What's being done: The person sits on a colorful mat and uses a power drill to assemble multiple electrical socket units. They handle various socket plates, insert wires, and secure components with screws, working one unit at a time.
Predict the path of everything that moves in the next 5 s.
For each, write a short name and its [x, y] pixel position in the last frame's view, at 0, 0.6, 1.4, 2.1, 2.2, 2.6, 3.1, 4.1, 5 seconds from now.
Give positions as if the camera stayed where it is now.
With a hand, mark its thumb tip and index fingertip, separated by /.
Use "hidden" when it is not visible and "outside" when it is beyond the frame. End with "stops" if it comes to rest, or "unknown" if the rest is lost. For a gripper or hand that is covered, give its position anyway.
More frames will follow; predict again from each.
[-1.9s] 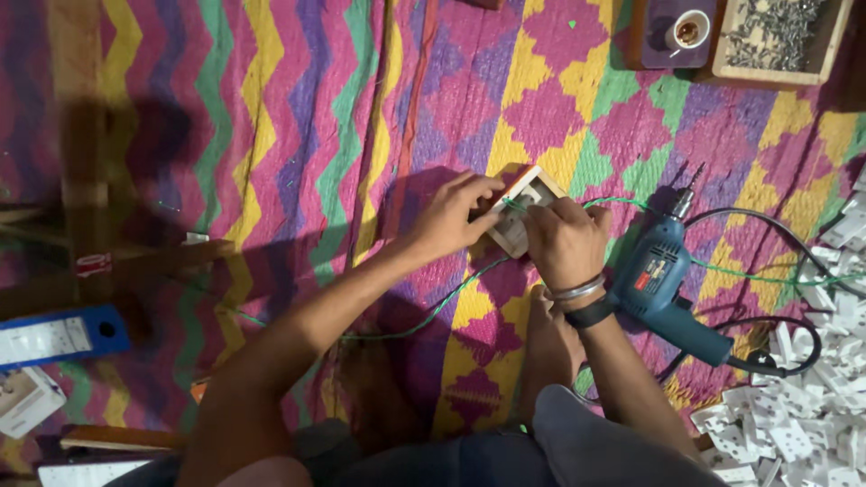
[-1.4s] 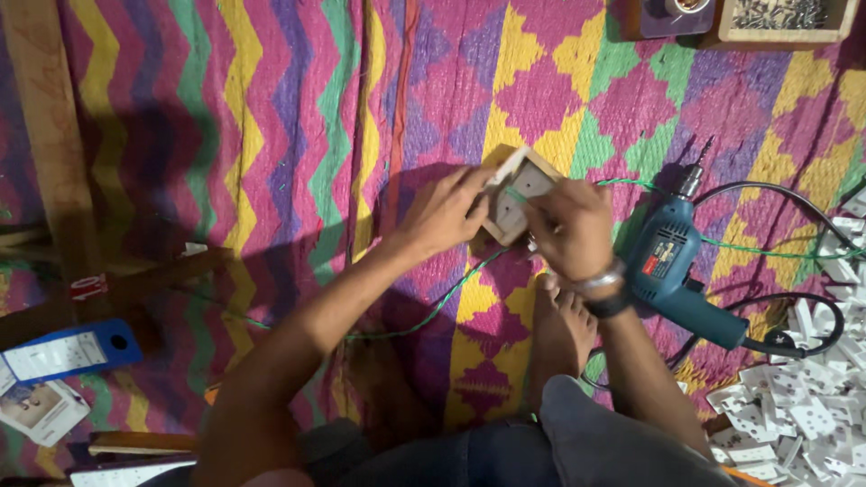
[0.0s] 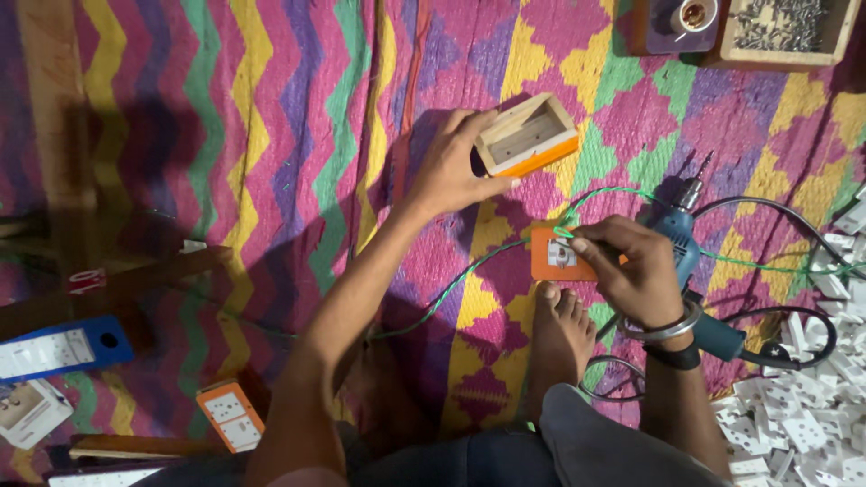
small wooden box with orange sides: [528, 138] [528, 146] [504, 91] outside outside outside outside [527, 139] [557, 134]
orange socket plate with green wire: [566, 252] [557, 247] [536, 186] [562, 142] [547, 151] [530, 169] [538, 171] [583, 200] [537, 137]
left hand: [511, 184]/[492, 113] [507, 185]/[503, 108] [533, 111]/[506, 23] [590, 45]/outside [555, 20]/outside outside outside [555, 184]/[559, 174] [514, 173]/[493, 111]
right hand: [576, 245]/[576, 234] [565, 245]/[566, 237] [554, 215]/[560, 206] [589, 156]/[591, 147] [568, 165]/[569, 156] [552, 176]/[552, 166] [559, 182]/[560, 169] [591, 117]/[586, 102] [595, 118]/[612, 73]

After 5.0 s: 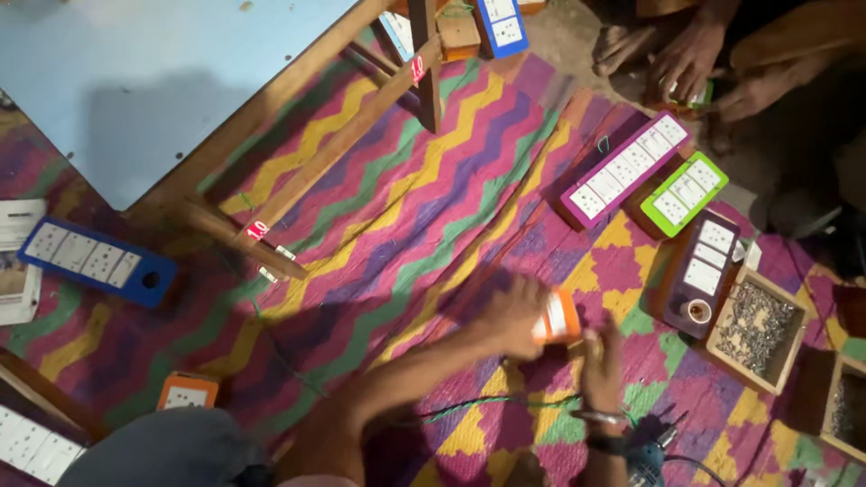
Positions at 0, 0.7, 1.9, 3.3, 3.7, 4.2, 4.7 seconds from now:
small wooden box with orange sides: [568, 322] [404, 225] stops
orange socket plate with green wire: [552, 317] [395, 209] stops
teal power drill: [643, 467] [643, 467] [678, 454] [684, 394] [682, 381] [686, 377] [676, 369]
long pink socket board: [625, 168] [625, 168] [529, 347] [527, 360] stops
left hand: [523, 332]/[530, 283] [629, 162]/[607, 84] [577, 387]/[583, 387] [584, 373]/[589, 371] [586, 364]/[592, 368] [585, 366]/[591, 367] [579, 367]/[588, 368]
right hand: [593, 329]/[611, 309] [599, 486]/[630, 452] outside [738, 416]/[675, 424] [734, 397]/[672, 419] [740, 395]/[671, 414] [701, 379]/[663, 407]

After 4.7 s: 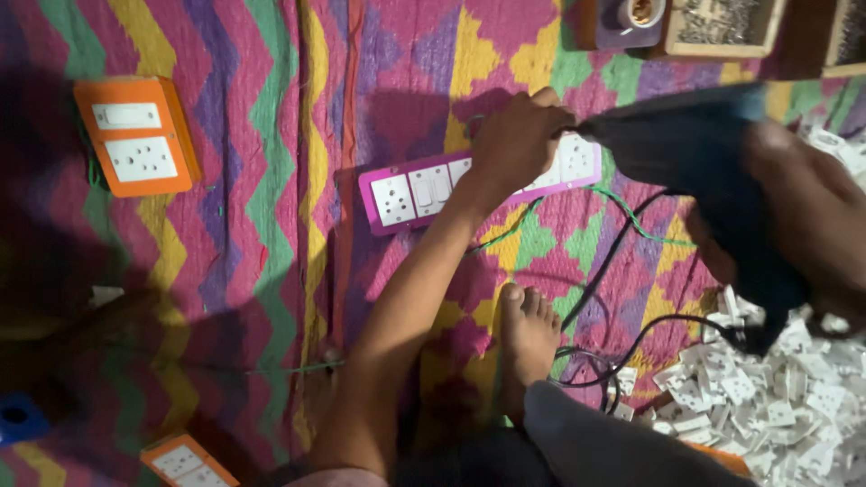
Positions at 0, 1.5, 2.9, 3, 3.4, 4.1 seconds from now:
teal power drill: [704, 152] [616, 164] [631, 248] [634, 245] [634, 242] [623, 236]
long pink socket board: [480, 183] [568, 143] [567, 149] [568, 147] [569, 143] [574, 140]
left hand: [559, 138]/[571, 130] [505, 134]/[508, 132] [512, 204]/[508, 191] [512, 204]/[508, 191] [513, 201]/[508, 187] [510, 198]/[506, 183]
right hand: [748, 134]/[685, 173] [674, 146]/[604, 160] [701, 266]/[628, 249] [703, 262]/[627, 252] [699, 258]/[626, 246] [654, 250]/[611, 234]

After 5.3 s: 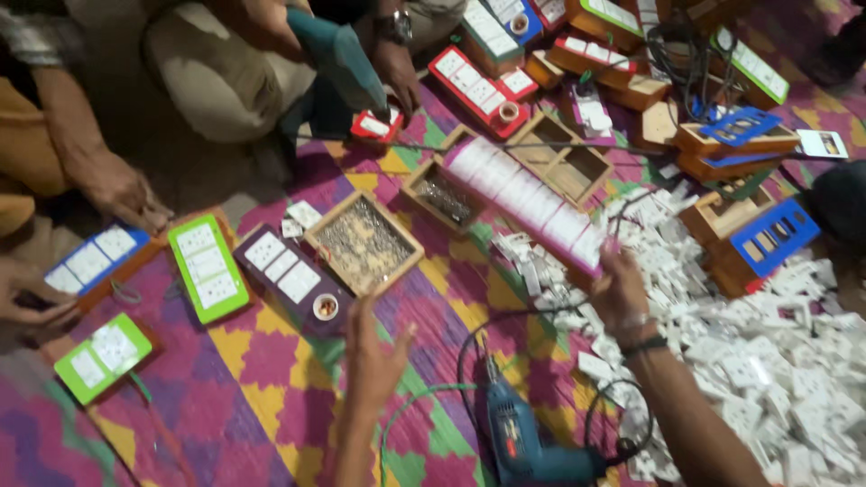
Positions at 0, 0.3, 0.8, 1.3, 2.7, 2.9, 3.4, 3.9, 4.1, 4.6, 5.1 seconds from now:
teal power drill: [514, 433] [514, 433] [514, 433] [514, 433] [431, 458] [436, 447] [428, 442] [414, 435] [416, 430] [384, 406] [370, 412]
long pink socket board: [528, 203] [610, 62] hidden hidden hidden hidden hidden hidden hidden hidden hidden
small lime green socket box: [104, 357] [104, 357] [104, 357] [104, 357] [389, 435] [390, 433] [388, 433] [389, 432] [390, 432] stops
left hand: [417, 336]/[380, 297] [458, 365]/[434, 342] [456, 356]/[435, 336] [199, 387]/[163, 374] [440, 441]/[432, 436] [442, 441]/[432, 436] [440, 440]/[431, 436] [445, 437]/[429, 435] [447, 438]/[426, 433] [454, 434]/[397, 414] [454, 432]/[402, 413]
right hand: [602, 251]/[602, 240] [633, 121]/[652, 113] [537, 102]/[539, 89] outside [510, 418]/[521, 435] [513, 408]/[521, 425] [501, 403]/[513, 417] [479, 389]/[500, 411] [470, 382]/[503, 406] [437, 354]/[466, 382] [419, 361]/[447, 377]

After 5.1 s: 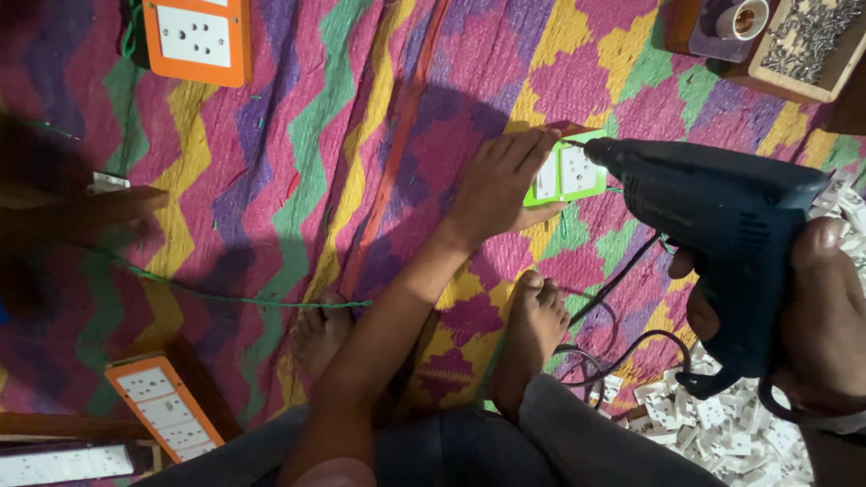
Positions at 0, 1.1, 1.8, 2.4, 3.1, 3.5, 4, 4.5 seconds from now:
teal power drill: [724, 200] [730, 188] [682, 275] [743, 210] [731, 192] [710, 180] [681, 185] [661, 190]
small lime green socket box: [566, 170] [562, 171] [573, 171] [574, 170] [567, 174] [559, 180] [559, 175] [549, 167]
left hand: [562, 209]/[553, 134] [557, 208]/[551, 137] [551, 212]/[555, 125] [559, 208]/[552, 133] [558, 210]/[552, 133] [552, 209]/[548, 134] [551, 205]/[548, 132] [546, 202]/[541, 126]
right hand: [822, 216]/[701, 211] [824, 184]/[701, 212] [632, 311]/[695, 256] [822, 216]/[718, 219] [816, 181]/[720, 203] [777, 160]/[697, 180] [730, 164]/[687, 169] [734, 180]/[683, 175]

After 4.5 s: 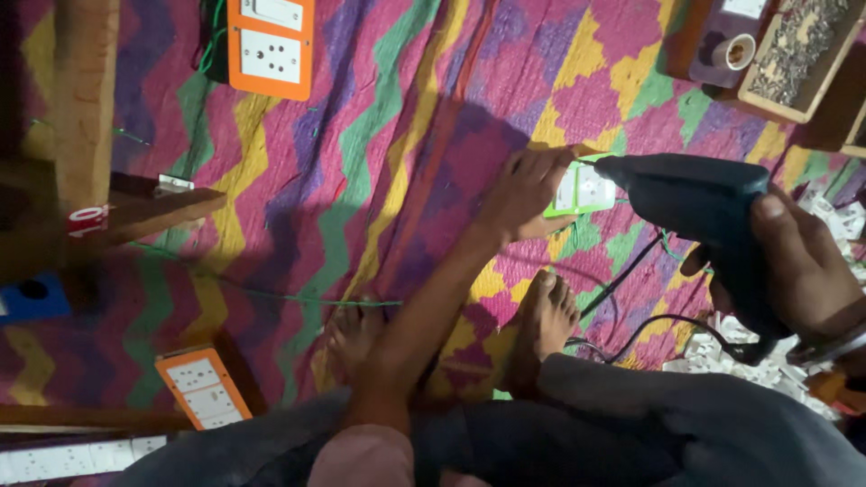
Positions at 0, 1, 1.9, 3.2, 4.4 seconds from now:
teal power drill: [697, 200] [755, 223] outside outside [771, 392]
small lime green socket box: [580, 187] [587, 194] [689, 284] hidden hidden
blue three-module socket board: hidden hidden hidden outside [566, 206]
left hand: [573, 221]/[570, 151] [573, 223]/[581, 151] [621, 305]/[708, 215] outside [572, 245]/[586, 172]
right hand: [758, 196]/[708, 194] [800, 231]/[760, 221] [686, 334]/[795, 267] [580, 313]/[651, 280] [783, 412]/[691, 371]

